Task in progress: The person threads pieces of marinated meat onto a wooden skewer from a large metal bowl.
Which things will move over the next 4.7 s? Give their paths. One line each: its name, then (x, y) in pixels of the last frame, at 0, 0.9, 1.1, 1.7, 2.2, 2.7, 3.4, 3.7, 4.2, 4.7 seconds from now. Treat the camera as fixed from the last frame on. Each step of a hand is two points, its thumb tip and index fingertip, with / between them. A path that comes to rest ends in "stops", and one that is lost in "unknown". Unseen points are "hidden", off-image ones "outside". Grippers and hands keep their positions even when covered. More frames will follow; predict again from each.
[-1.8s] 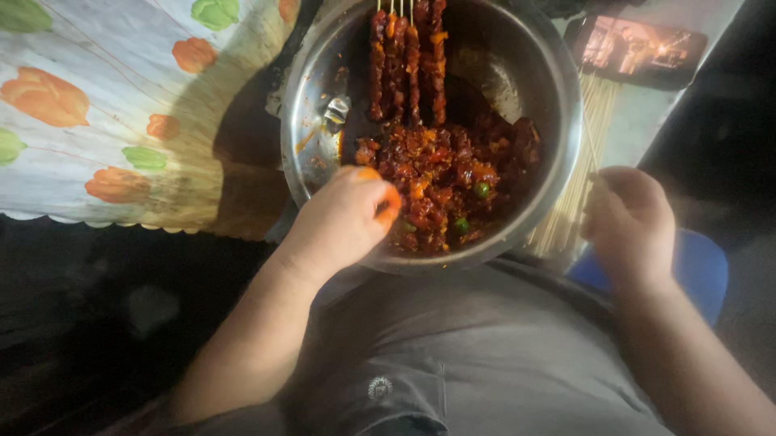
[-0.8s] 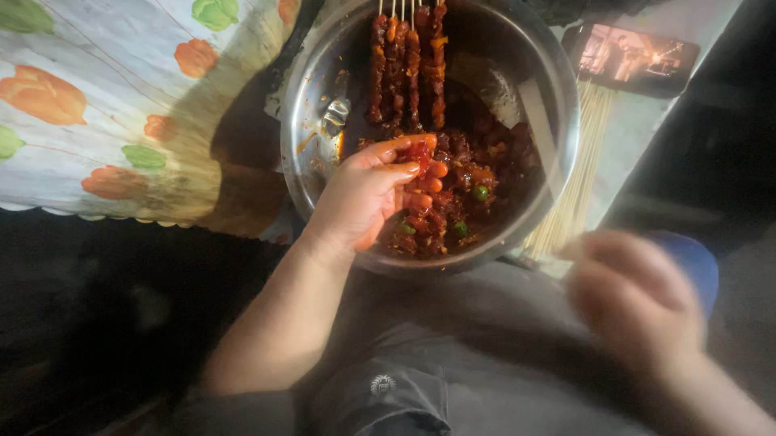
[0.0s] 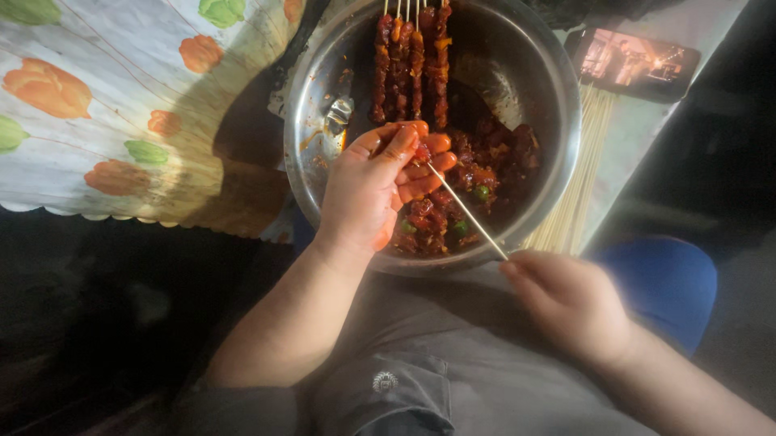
wooden skewer: (469, 214) (469, 217) (470, 215) (475, 209) (500, 191) (500, 194) (495, 202) stops
smooth red meat piece: (420, 153) (434, 170) (444, 175) (481, 213) (500, 196) (500, 199) (495, 205) stops
left hand: (404, 129)/(421, 126) (414, 149)/(425, 152) (426, 160)/(434, 162) (461, 197)/(473, 195) (409, 168)/(403, 158) (428, 207)/(413, 195) (430, 202)/(412, 195) (397, 205)/(401, 189) (411, 222)/(405, 214) (419, 201)/(406, 199)
right hand: (510, 275)/(512, 263) (511, 276)/(509, 269) (508, 277)/(509, 269) (513, 268)/(509, 259) (529, 259)/(519, 246) (528, 263)/(516, 253) stops

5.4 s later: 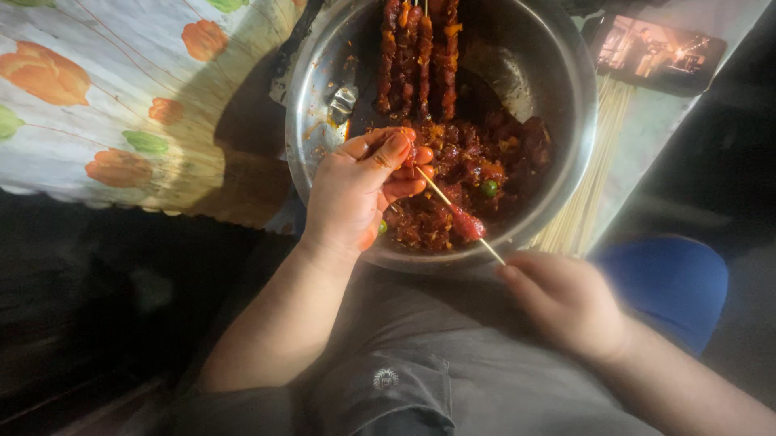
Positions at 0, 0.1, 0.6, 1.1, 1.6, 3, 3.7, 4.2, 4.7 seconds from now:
wooden skewer: (457, 213) (457, 214) (461, 211) (462, 211) (468, 207) (507, 187) (478, 207) (474, 208) (468, 209)
smooth red meat piece: (467, 224) (465, 225) (470, 222) (472, 222) (478, 220) (509, 198) (484, 214) (481, 218) (478, 222)
orange-red meat piece: (407, 155) (407, 155) (414, 155) (422, 161) (441, 170) (502, 174) (472, 196) (468, 198) (464, 203)
small red meat piece: hidden hidden hidden hidden hidden hidden (434, 173) (435, 161) (427, 140)
left hand: (393, 136)/(411, 135) (395, 137)/(409, 136) (398, 135)/(414, 135) (408, 143)/(424, 144) (431, 157)/(448, 156) (454, 201)/(447, 187) (417, 148)/(444, 156) (431, 149)/(449, 156) (408, 133)/(430, 134)
right hand: (508, 275)/(506, 267) (507, 278)/(505, 270) (510, 274)/(509, 263) (513, 273)/(510, 263) (514, 270)/(509, 261) (537, 259)/(521, 248) (519, 267)/(513, 254) (517, 269)/(513, 256) (515, 277)/(512, 263)

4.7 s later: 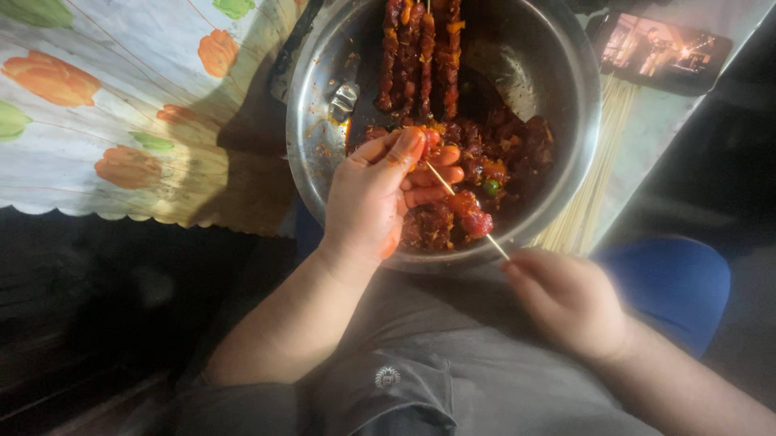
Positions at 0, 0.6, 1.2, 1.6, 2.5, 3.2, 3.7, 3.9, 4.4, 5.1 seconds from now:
wooden skewer: (468, 210) (473, 211) (485, 206) (496, 191) (497, 195) (463, 212) stops
smooth red meat piece: (478, 223) (484, 224) (491, 214) (497, 200) (497, 203) (472, 223) stops
orange-red meat piece: (463, 203) (471, 206) (486, 195) (489, 176) (488, 179) (458, 204) stops
small red meat piece: (426, 142) (439, 163) (466, 171) (475, 155) (476, 157) (443, 188) (441, 198) stops
marinated meat chunk: hidden hidden hidden hidden (414, 168) (408, 145) (409, 153) (418, 157) (421, 164) (422, 169)
left hand: (407, 134)/(429, 136) (428, 162)/(449, 162) (467, 185)/(478, 162) (439, 180)/(432, 145) (408, 176)/(415, 161) (391, 137)/(409, 133) (406, 149)/(417, 145) (414, 154)/(424, 149) (417, 162)/(433, 156) (421, 169)/(433, 163)
right hand: (515, 277)/(512, 263) (518, 274)/(513, 263) (521, 270)/(515, 259) (530, 261)/(523, 252) (533, 267)/(524, 257) (512, 278)/(512, 268) stops

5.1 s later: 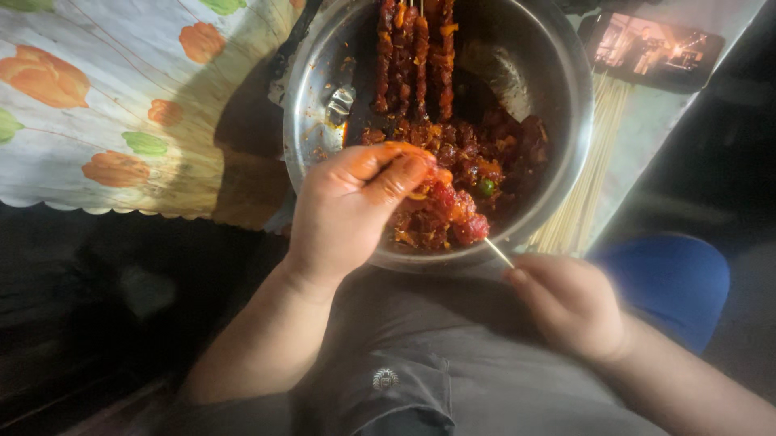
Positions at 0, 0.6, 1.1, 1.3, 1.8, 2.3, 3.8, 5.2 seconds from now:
wooden skewer: (463, 216) (474, 198) (468, 199) (465, 201) (460, 203) (458, 212) (495, 187) (448, 204)
smooth red meat piece: (473, 226) (474, 198) (485, 224) (483, 227) (484, 235) (485, 242) (511, 221) (484, 241)
orange-red meat piece: (460, 207) (465, 176) (456, 176) (456, 185) (471, 216) (469, 224) (504, 200) (468, 223)
small red meat piece: (444, 195) (451, 156) (441, 154) (438, 156) (438, 171) (439, 184) (494, 185) (455, 209)
marinated meat chunk: (422, 167) (431, 124) (424, 129) (419, 132) (424, 142) (426, 157) (481, 159) (440, 193)
left hand: (421, 168)/(433, 162) (473, 191)/(489, 175) (442, 168)/(457, 143) (457, 173)/(469, 166) (406, 136)/(431, 132) (409, 148)/(439, 157) (411, 221)/(398, 215) (371, 125)/(383, 117)
right hand: (516, 278)/(514, 267) (514, 269)/(510, 260) (510, 268)/(507, 258) (508, 269)/(506, 261) (512, 274)/(510, 265) (509, 280)/(509, 268) (534, 265)/(528, 258) (515, 280)/(512, 267)

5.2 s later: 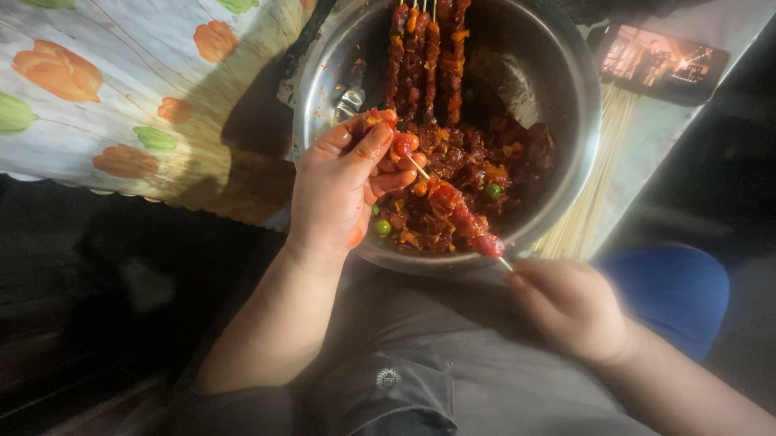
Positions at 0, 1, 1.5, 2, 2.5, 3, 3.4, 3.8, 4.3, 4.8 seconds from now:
wooden skewer: (452, 207) (454, 214) (449, 213) (444, 225) (447, 216) (448, 210) (449, 215) (452, 215) (456, 215) (459, 221)
orange-red meat piece: (472, 226) (470, 233) (468, 232) (462, 241) (466, 232) (466, 226) (469, 232) stops
small red meat piece: (458, 212) (458, 219) (455, 219) (449, 230) (451, 220) (453, 215) (457, 220) (459, 221) stops
marinated meat chunk: (444, 196) (443, 205) (441, 205) (436, 216) (435, 208) (437, 202) (442, 208) (445, 209) (449, 207) (451, 208)
marinated meat strip: (393, 136) (408, 166) (410, 164) (405, 182) (408, 182) (404, 167) (415, 172) (421, 178) (426, 180) (432, 184)
left hand: (378, 127)/(390, 120) (418, 171)/(424, 161) (389, 134)/(405, 134) (390, 139)/(404, 145) (407, 156)/(409, 153) (380, 148)/(386, 144) (396, 162)/(400, 152) (406, 169)/(410, 156) (400, 155)/(431, 153) (416, 165)/(448, 169)

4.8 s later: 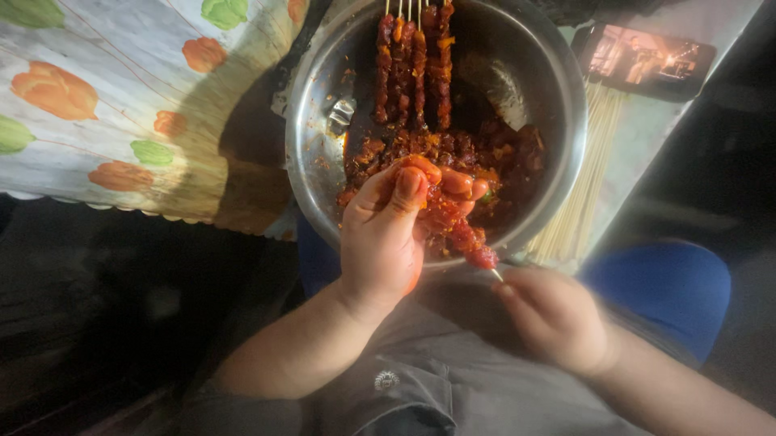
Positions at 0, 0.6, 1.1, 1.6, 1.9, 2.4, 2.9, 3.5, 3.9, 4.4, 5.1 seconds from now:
wooden skewer: (453, 225) (455, 222) (467, 207) (467, 201) (463, 198) (460, 206) (467, 201) (463, 213) (459, 207) (459, 214) (466, 207)
smooth red meat piece: (481, 257) (481, 255) (489, 238) (488, 228) (492, 232) (487, 243) (500, 242) (495, 248) (490, 245) (494, 252) (499, 248)
orange-red meat piece: (467, 240) (466, 237) (478, 220) (473, 206) (469, 205) (476, 221) (483, 220) (478, 227) (477, 224) (477, 232) (484, 227)
small red meat piece: (457, 229) (455, 221) (465, 201) (462, 186) (456, 187) (455, 197) (458, 185) (456, 202) (463, 207) (461, 215) (468, 211)
marinated meat chunk: (444, 213) (444, 206) (450, 183) (449, 166) (444, 165) (441, 180) (447, 165) (443, 184) (437, 176) (442, 194) (450, 187)
marinated meat strip: (424, 190) (423, 183) (432, 156) (429, 139) (421, 135) (417, 152) (425, 139) (423, 164) (419, 154) (415, 167) (427, 154)
left hand: (406, 174)/(439, 176) (434, 192)/(445, 173) (475, 206)/(483, 176) (490, 224)/(491, 193) (492, 229)/(492, 190) (477, 212)/(476, 185) (494, 237)/(497, 186) (444, 190)/(446, 169) (457, 210)/(448, 151) (435, 180)/(432, 146) (425, 178)/(398, 111)
right hand: (504, 294)/(503, 280) (505, 293)/(505, 281) (512, 280)/(507, 271) (509, 278)/(510, 271) (508, 274)/(508, 266) (508, 280)/(510, 269) (513, 276)/(514, 264) (513, 283)/(513, 271) (510, 281)/(510, 270) (516, 285)/(514, 271) (521, 284)/(519, 276)

